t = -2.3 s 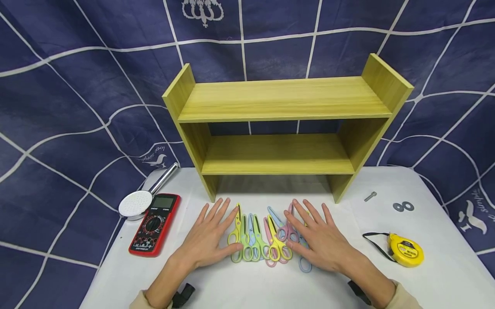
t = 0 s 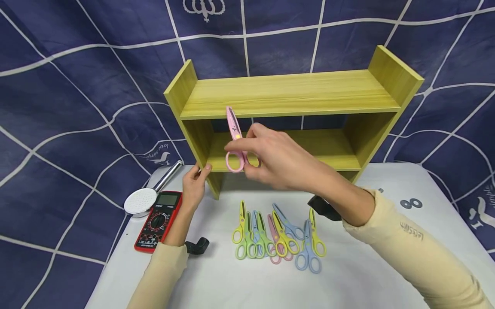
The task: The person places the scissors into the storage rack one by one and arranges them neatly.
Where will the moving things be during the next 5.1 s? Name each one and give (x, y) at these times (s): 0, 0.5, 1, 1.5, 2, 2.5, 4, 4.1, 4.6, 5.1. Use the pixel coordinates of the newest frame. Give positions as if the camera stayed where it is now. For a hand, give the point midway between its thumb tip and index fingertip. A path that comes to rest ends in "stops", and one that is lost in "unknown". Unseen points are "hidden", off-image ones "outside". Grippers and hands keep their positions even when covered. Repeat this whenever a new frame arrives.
pink scissors: (237, 146) (225, 114) (215, 110) (211, 101) stops
green scissors: (247, 239) (247, 239) (247, 239) (247, 239) (247, 239) (247, 239) (246, 170) (251, 159) (247, 120) (246, 100)
right hand: (234, 159) (220, 120) (209, 120) (201, 104) (223, 178) (238, 253) (237, 191) (241, 178) (245, 125) (242, 99)

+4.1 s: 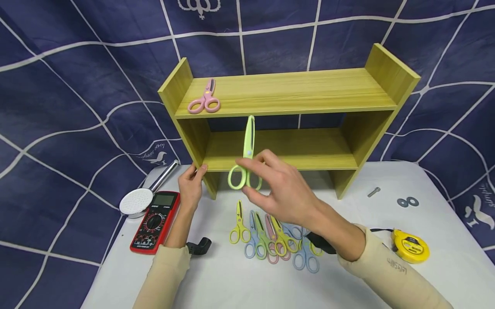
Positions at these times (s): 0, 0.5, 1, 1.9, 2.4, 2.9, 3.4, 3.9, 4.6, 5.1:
green scissors: (247, 159) (243, 119) (243, 98) stops
green scissors: (263, 239) (263, 239) (263, 239) (263, 239) (263, 238) (262, 240) (263, 228) (274, 176) (280, 117) (281, 96)
right hand: (236, 178) (241, 124) (238, 98) (242, 213) (256, 250) (260, 255) (260, 243) (272, 193) (291, 121) (284, 97)

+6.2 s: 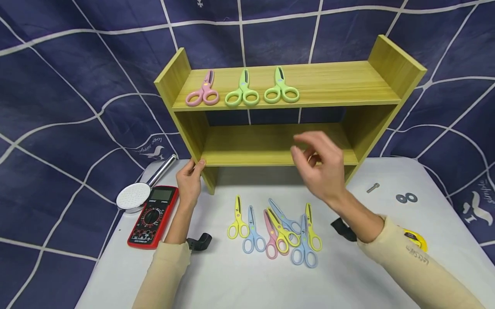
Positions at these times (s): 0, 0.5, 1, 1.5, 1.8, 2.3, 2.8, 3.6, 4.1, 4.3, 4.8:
yellow scissors: (282, 233) (281, 231) (282, 235) (288, 235) (293, 213) (321, 148) (322, 109) (317, 86) stops
right hand: (292, 146) (276, 238) (279, 255) (285, 254) (289, 230) (313, 168) (318, 120) (318, 88) (329, 93) (321, 134) (293, 229)

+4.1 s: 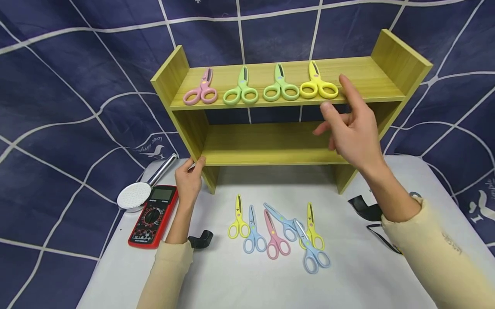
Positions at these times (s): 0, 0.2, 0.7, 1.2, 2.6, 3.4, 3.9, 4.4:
light blue scissors: (310, 249) (310, 249) (309, 249) (305, 249) (375, 143) (364, 83) (361, 79) (361, 79)
right hand: (330, 90) (322, 133) (294, 230) (309, 263) (365, 166) (382, 80) (370, 101) (307, 216)

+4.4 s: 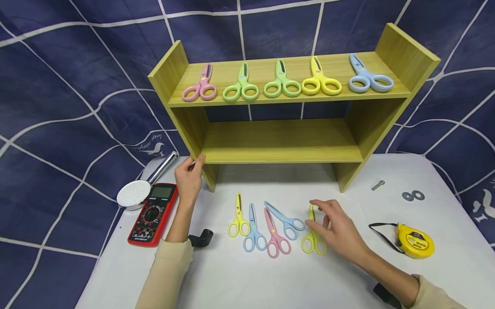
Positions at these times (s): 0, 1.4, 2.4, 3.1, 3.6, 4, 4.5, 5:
yellow scissors: (313, 233) (289, 234) (237, 165) (221, 149) stops
right hand: (308, 215) (288, 250) (230, 171) (214, 154) (224, 200) (231, 235) (233, 232) (233, 237)

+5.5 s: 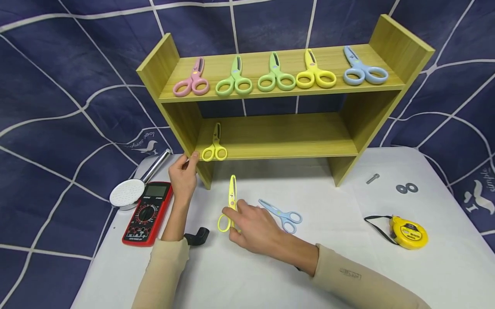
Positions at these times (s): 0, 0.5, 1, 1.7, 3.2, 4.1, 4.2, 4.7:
yellow scissors: (232, 207) (248, 170) (247, 146) (245, 141) stops
light blue scissors: (251, 230) (251, 230) (251, 230) (251, 230) (254, 235) (264, 195) (268, 190) (274, 166)
right hand: (226, 222) (244, 180) (245, 150) (244, 159) (249, 252) (257, 215) (260, 208) (271, 177)

